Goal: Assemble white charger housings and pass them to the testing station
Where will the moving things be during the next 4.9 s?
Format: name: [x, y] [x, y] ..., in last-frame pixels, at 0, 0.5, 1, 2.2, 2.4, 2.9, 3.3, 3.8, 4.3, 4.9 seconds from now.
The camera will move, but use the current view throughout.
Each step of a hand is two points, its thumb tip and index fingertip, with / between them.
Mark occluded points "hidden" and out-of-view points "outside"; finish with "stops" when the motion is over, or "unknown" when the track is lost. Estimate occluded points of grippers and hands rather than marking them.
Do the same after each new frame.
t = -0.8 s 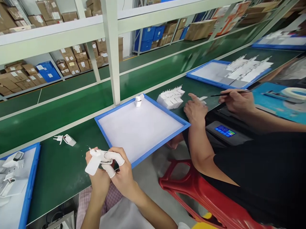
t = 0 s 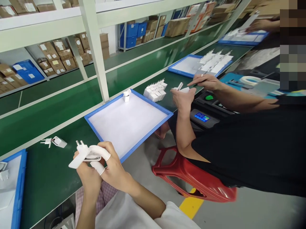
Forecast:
white charger with plug cap: [87, 155] [88, 158] [86, 161] [63, 186] [62, 184] [65, 179] [72, 176] [73, 173] [74, 169] [70, 176]
left hand: [100, 153]/[87, 148] [100, 158]/[90, 153] [96, 160]/[88, 157] [77, 182]/[66, 177] [69, 185]/[62, 177] [73, 179]/[56, 175] [80, 177]/[64, 172] [81, 175]/[69, 167] [80, 173]/[73, 164] [65, 175]/[74, 171]
right hand: [95, 159]/[90, 152] [95, 163]/[92, 159] [91, 166]/[89, 160] [64, 193]/[61, 184] [81, 163]/[72, 166] [76, 175]/[78, 175] [69, 176]/[67, 176] [77, 173]/[68, 170] [79, 173]/[66, 171] [73, 178]/[65, 179]

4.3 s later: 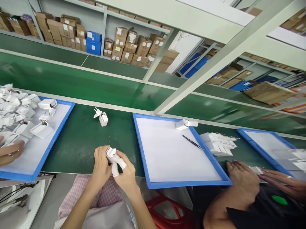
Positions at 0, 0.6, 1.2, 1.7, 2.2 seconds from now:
white charger with plug cap: [112, 155] [106, 158] stops
left hand: [111, 160]/[111, 148] [104, 154]/[107, 154] stops
right hand: [116, 163]/[110, 152] [108, 162]/[102, 157] [109, 156]/[112, 154] stops

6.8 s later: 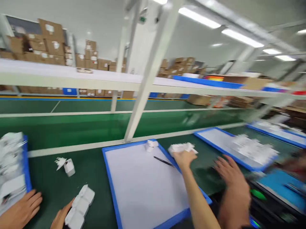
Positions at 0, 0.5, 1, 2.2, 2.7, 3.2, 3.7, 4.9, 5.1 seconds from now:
row of white chargers: [182, 149] [141, 161] [88, 175] [88, 171] stops

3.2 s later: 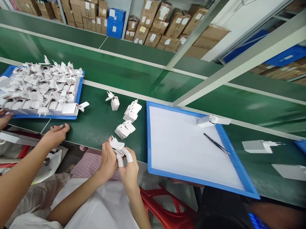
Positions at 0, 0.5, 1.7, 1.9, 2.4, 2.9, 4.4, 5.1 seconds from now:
white charger with plug cap: [117, 147] [114, 147] [113, 147] [113, 148] [115, 148] [117, 152] [119, 157] [118, 154]
right hand: [120, 154]/[119, 148] [120, 155]/[119, 147] [122, 154]/[119, 147] [122, 155]/[119, 147] [138, 150]/[131, 148] [121, 148]/[121, 144] [118, 145]/[121, 146] [122, 149]/[120, 147]

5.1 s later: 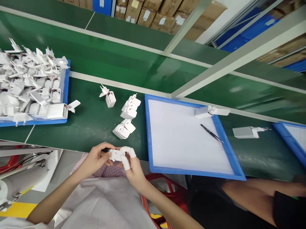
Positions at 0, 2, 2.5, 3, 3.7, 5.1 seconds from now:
white charger with plug cap: [117, 155] [259, 146] stops
white charger with plug cap: [246, 132] [246, 132] [214, 140] [184, 147] [107, 145] [112, 154]
left hand: [114, 150]/[116, 149] [127, 134]/[116, 121] [125, 131]/[114, 116] [126, 155]/[128, 145] [94, 142]/[99, 144] [97, 144]/[101, 145]
right hand: [122, 154]/[120, 151] [242, 144]/[237, 142] unknown

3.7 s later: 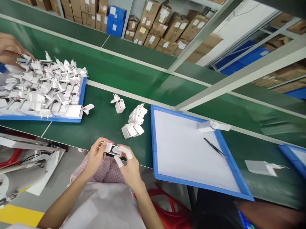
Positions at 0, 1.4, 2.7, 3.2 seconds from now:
white charger with plug cap: [112, 149] [116, 158] stops
right hand: [118, 156]/[117, 148] [122, 157]/[115, 148] [128, 158]/[120, 154] [124, 155]/[120, 156]

